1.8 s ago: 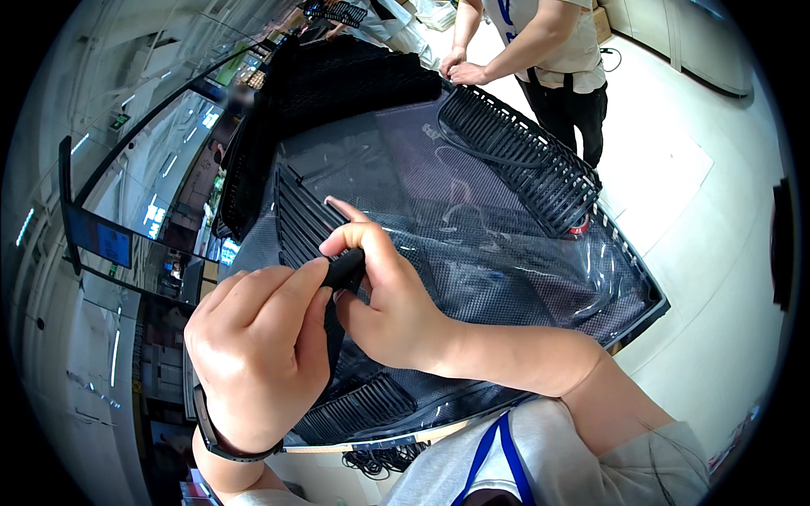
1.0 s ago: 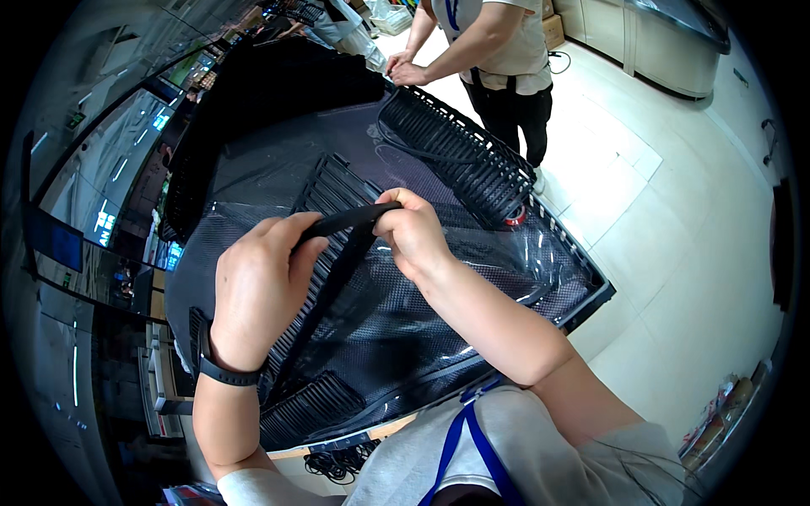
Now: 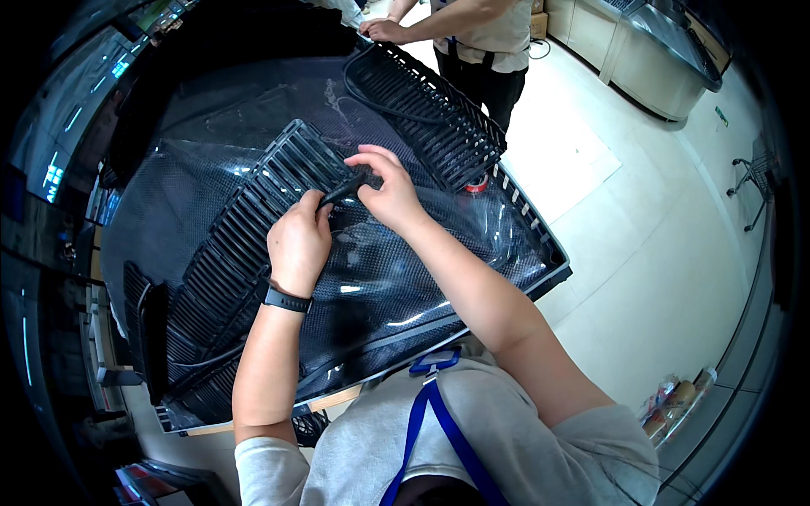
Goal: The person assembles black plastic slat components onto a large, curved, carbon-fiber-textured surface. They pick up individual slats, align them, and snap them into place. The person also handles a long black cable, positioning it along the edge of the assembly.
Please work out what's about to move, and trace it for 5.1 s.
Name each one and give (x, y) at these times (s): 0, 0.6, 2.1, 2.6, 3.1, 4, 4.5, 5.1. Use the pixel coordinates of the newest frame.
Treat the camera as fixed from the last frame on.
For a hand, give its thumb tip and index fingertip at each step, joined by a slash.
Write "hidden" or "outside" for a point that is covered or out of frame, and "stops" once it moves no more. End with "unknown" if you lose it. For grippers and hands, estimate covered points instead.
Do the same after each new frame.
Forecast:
long black rubber edge strip: (324, 202) (335, 216) (333, 218) (336, 215) (332, 218) (336, 228) (327, 228) (306, 242)
long black plastic slatted divider assembly: (243, 234) (194, 220) (213, 234) (213, 241) (204, 257) (183, 235) (194, 242) (188, 268)
left hand: (325, 205)/(319, 199) (333, 222)/(331, 206) (335, 223)/(331, 217) (336, 226)/(330, 215) (328, 230)/(324, 219) (322, 240)/(322, 228) (322, 237)/(317, 237) (292, 258)/(291, 241)
right hand: (361, 182)/(350, 164) (363, 203)/(349, 196) (339, 210)/(344, 207) (341, 208)/(348, 206) (344, 207)/(346, 201) (351, 213)/(353, 206) (339, 222)/(338, 212) (342, 216)/(340, 211)

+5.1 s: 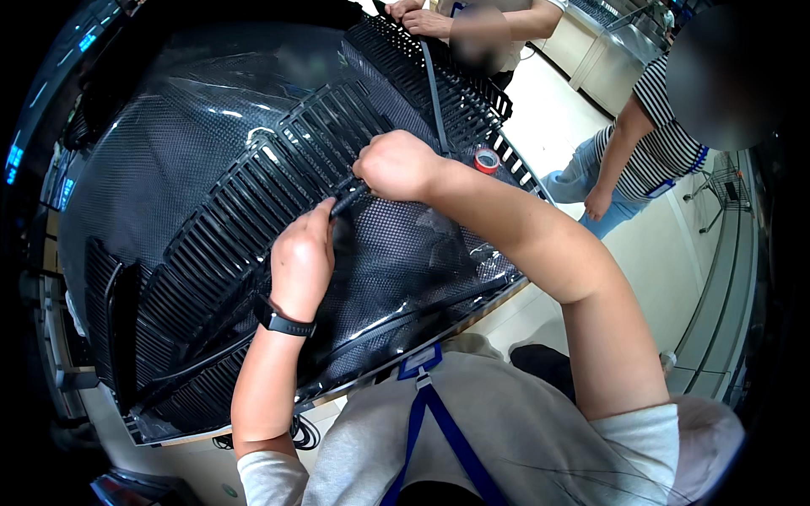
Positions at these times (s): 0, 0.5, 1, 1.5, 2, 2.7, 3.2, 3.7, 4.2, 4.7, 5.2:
long black rubber edge strip: (339, 206) (343, 211) (349, 211) (352, 217) (338, 224) (324, 220) (321, 227) (370, 193) hidden hidden hidden
long black plastic slatted divider assembly: (259, 209) (259, 205) (260, 206) (267, 203) (270, 203) (280, 180) (276, 183) (290, 160) (328, 140) (338, 140) (320, 146)
left hand: (329, 223)/(328, 203) (339, 227)/(335, 203) (329, 231)/(335, 204) (328, 239)/(336, 210) (327, 242)/(331, 216) (324, 232)/(322, 217) (320, 233)/(318, 226) (313, 247)/(304, 231) (306, 248)/(300, 234) (297, 249)/(290, 238) (279, 255)/(276, 258)
right hand: (376, 182)/(373, 176) (376, 185)/(375, 178) (377, 187)/(378, 181) (382, 183)/(383, 182) (350, 212)/(352, 204) (322, 209)/(327, 206) (322, 213)/(326, 208) (308, 217)/(312, 216) (285, 221)/(292, 220) (278, 215)/(289, 218) (269, 232)/(279, 234)

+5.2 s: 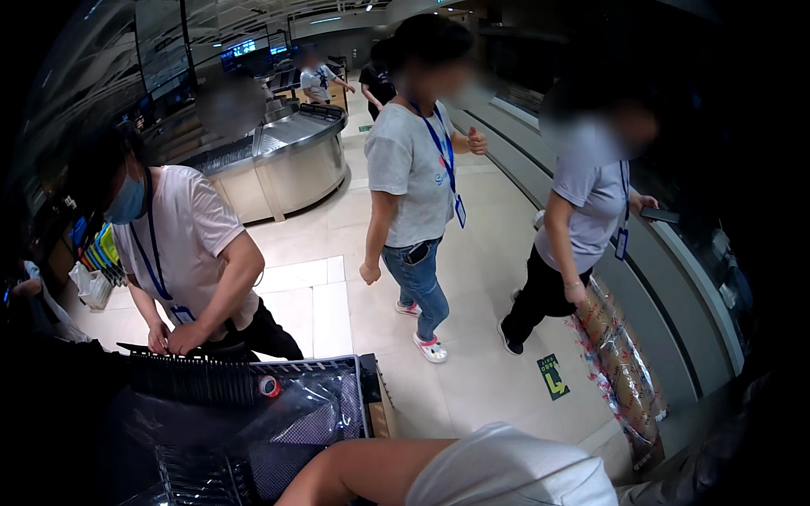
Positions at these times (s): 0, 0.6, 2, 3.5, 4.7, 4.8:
long black rubber edge strip: hidden (256, 503) outside outside outside outside
long black plastic slatted divider assembly: (202, 487) outside outside outside outside outside

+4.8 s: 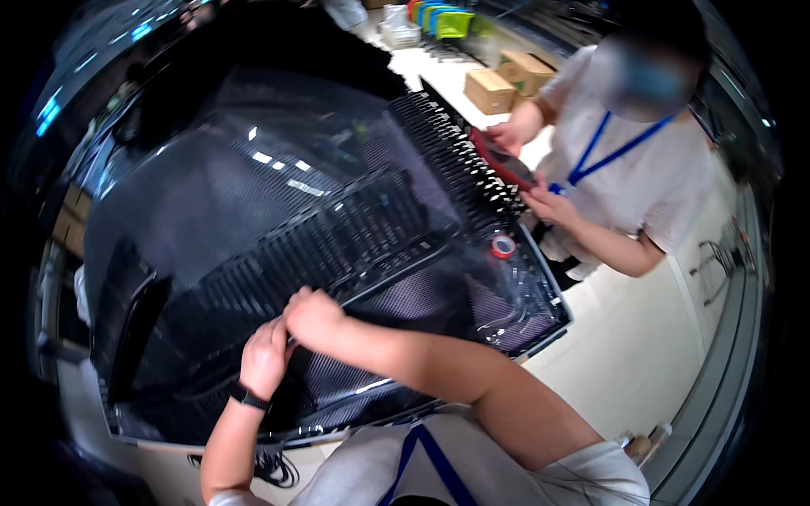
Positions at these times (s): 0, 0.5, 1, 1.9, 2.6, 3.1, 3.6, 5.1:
long black rubber edge strip: (289, 344) (285, 348) (285, 351) (271, 353) (259, 361) (287, 340) (278, 321) (277, 322)
long black plastic slatted divider assembly: (289, 263) (262, 300) (258, 299) (255, 302) (251, 303) (260, 285) (237, 281) (273, 272)
left hand: (292, 345)/(285, 324) (274, 357)/(268, 333) (278, 359)/(272, 333) (254, 365)/(246, 340) (246, 353)/(245, 344) (287, 319)/(285, 320) (275, 299)/(273, 300) (265, 320)/(267, 321)
right hand: (296, 324)/(299, 317) (293, 336)/(290, 327) (300, 344)/(289, 328) (289, 333)/(289, 328) (270, 354)/(263, 342) (272, 331)/(273, 326) (263, 338)/(264, 323) (274, 311)/(279, 312)

